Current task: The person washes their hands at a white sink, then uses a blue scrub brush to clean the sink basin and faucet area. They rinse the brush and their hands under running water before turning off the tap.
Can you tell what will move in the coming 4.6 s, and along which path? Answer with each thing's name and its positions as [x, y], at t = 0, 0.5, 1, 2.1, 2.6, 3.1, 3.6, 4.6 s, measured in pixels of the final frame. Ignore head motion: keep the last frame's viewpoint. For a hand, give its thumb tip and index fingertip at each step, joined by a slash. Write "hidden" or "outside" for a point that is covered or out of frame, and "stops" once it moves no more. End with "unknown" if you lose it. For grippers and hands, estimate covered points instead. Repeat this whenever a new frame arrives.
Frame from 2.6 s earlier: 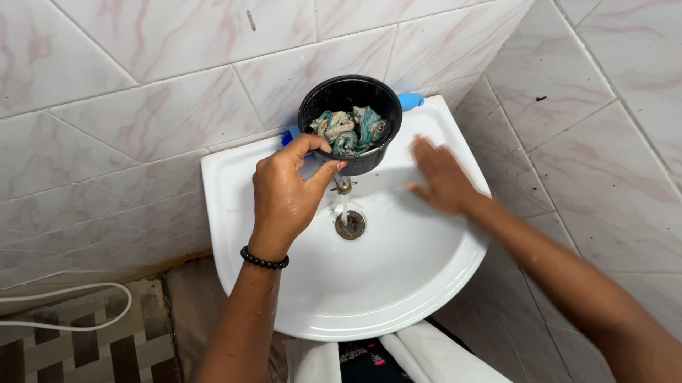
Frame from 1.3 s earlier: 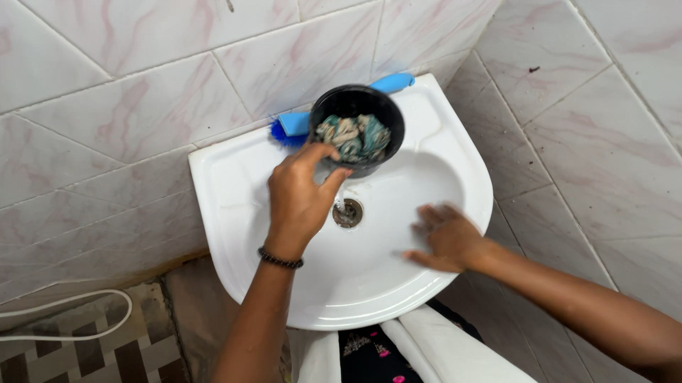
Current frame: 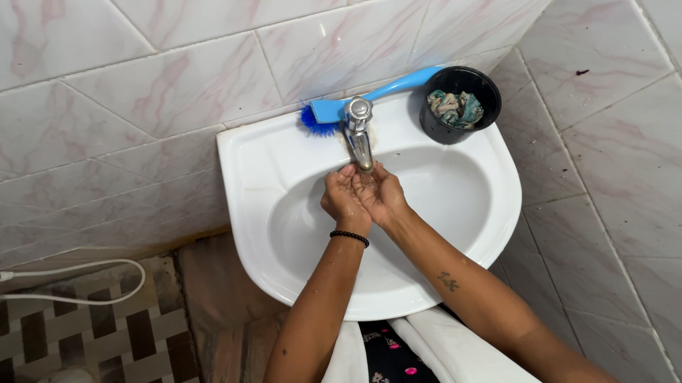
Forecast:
left hand: [336, 174]/[349, 170] [257, 212]/[269, 203] [244, 206]/[256, 200] [273, 212]/[272, 198] [266, 239]/[263, 230] [354, 187]/[360, 185] [341, 179]/[354, 179] [304, 190]/[311, 182]
right hand: [378, 168]/[366, 165] [394, 271]/[394, 241] [337, 293]/[320, 274] [308, 206]/[301, 206] [396, 181]/[397, 182] [377, 170]/[365, 172] [366, 174]/[358, 178] [421, 221]/[412, 204]

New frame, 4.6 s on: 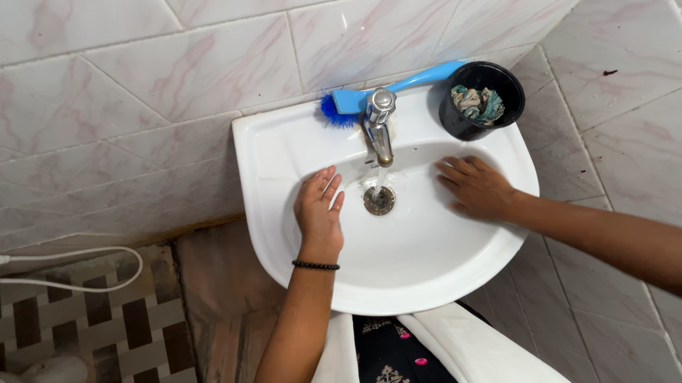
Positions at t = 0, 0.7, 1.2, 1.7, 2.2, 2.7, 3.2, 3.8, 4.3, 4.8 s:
left hand: [319, 177]/[325, 170] [375, 172]/[397, 170] [378, 170]/[385, 184] [352, 172]/[365, 168] [405, 200]/[391, 176] [446, 202]/[389, 205] [348, 172]/[365, 168] [364, 177]/[379, 178] [515, 149]/[425, 94] [358, 176]/[369, 172]
right hand: [431, 214]/[422, 198] [374, 187]/[365, 192] [399, 164]/[390, 165] [394, 167]/[381, 165] [380, 173]/[372, 182] [362, 201]/[367, 197] [388, 171]/[374, 167] [397, 174]/[391, 175] outside/[398, 19] [408, 166]/[397, 167]

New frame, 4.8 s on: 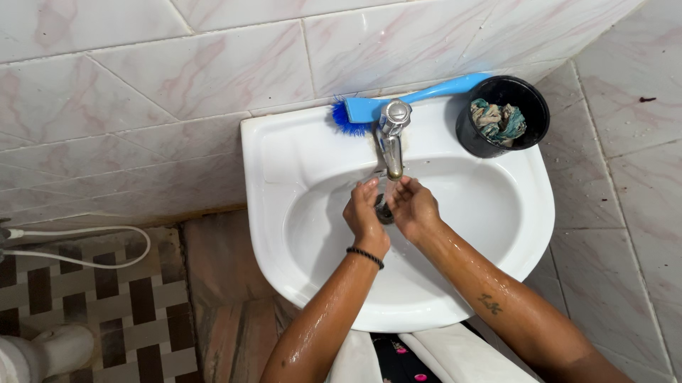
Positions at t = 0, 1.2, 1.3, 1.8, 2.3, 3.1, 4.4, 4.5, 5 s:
left hand: [363, 186]/[375, 182] [388, 189]/[388, 199] [382, 180]/[387, 189] [368, 175]/[381, 174] [287, 149]/[293, 148] [326, 170]/[296, 134] [370, 179]/[381, 176] [380, 183]/[392, 183] [369, 186]/[372, 182]
right hand: [415, 177]/[404, 178] [369, 202]/[356, 197] [389, 179]/[382, 178] [406, 176]/[390, 174] [309, 155]/[301, 152] [398, 180]/[387, 182] [399, 177]/[389, 176] [407, 176]/[409, 177] [424, 164]/[416, 143]

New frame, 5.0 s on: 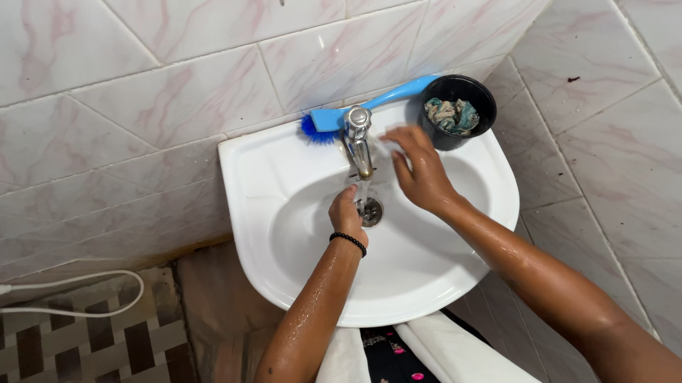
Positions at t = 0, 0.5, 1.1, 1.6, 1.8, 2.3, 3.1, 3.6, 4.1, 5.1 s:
blue scrub brush: [375, 102] [375, 102] [365, 103] [367, 205] [357, 233] [353, 220] [404, 230] [389, 230] [397, 244] [391, 228]
left hand: [352, 189]/[355, 186] [346, 192]/[354, 188] [339, 198]/[347, 195] [359, 228]/[341, 197] [335, 222]/[334, 218] [338, 206]/[343, 205] [374, 200]/[376, 202] [359, 205]/[364, 205] [361, 221]/[364, 214] [353, 221]/[355, 207]
right hand: [395, 158]/[385, 140] [345, 142]/[337, 114] [382, 98]/[372, 91] [379, 213]/[366, 204] [367, 195]/[357, 205] [346, 202]/[331, 200] [394, 206]/[391, 201] [384, 211]/[373, 218] [354, 140]/[340, 119] [388, 190]/[389, 180]

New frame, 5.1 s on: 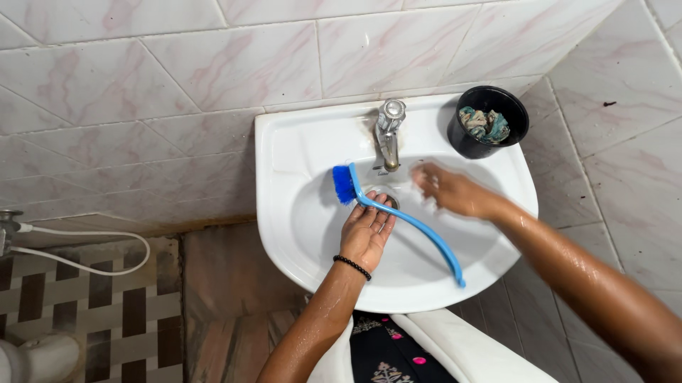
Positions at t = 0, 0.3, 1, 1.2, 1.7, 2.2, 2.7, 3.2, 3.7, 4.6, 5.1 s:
blue scrub brush: [408, 218] [403, 218] [339, 173] [321, 153] [333, 181] [342, 229] [358, 232] [388, 247] [384, 238] [424, 195] [449, 198]
left hand: [372, 206]/[375, 194] [366, 205]/[377, 208] [296, 186]/[270, 165] [288, 187]/[265, 164] [286, 188]/[265, 162] [265, 188]/[248, 163] [263, 188]/[251, 164] [300, 186]/[287, 169] stops
right hand: [414, 178]/[414, 171] [401, 225]/[381, 198] [360, 179]/[333, 162] [333, 167]/[322, 155] [347, 186]/[317, 170] [352, 240]/[324, 216] [361, 239]/[338, 222] [387, 257]/[364, 239] [383, 239]/[363, 228] [432, 205]/[399, 188] [452, 207]/[419, 188]

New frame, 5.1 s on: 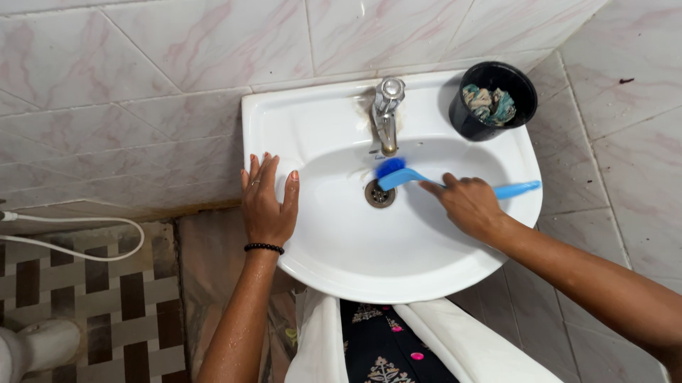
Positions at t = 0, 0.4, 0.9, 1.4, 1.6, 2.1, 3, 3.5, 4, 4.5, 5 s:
blue scrub brush: [449, 188] [383, 236] [406, 230] [399, 257] [454, 256] [508, 245] [552, 195] [429, 239] [430, 222] [476, 203] [444, 245]
left hand: [294, 176]/[276, 159] [297, 175]/[279, 158] [299, 174]/[281, 159] [278, 172]/[274, 158] [279, 172]/[275, 160] [283, 173]/[276, 161] [290, 179]/[280, 164] [288, 178]/[279, 163] [288, 176]/[279, 162] [289, 176]/[279, 160] [413, 244]/[407, 208]
right hand: [451, 198]/[418, 178] [367, 237]/[342, 228] [404, 239]/[380, 235] [406, 268]/[375, 267] [434, 272]/[395, 277] [483, 269]/[446, 265] [526, 219]/[497, 217] [426, 248]/[395, 241] [417, 230]/[395, 220] [465, 209]/[438, 193] [427, 249]/[410, 244]

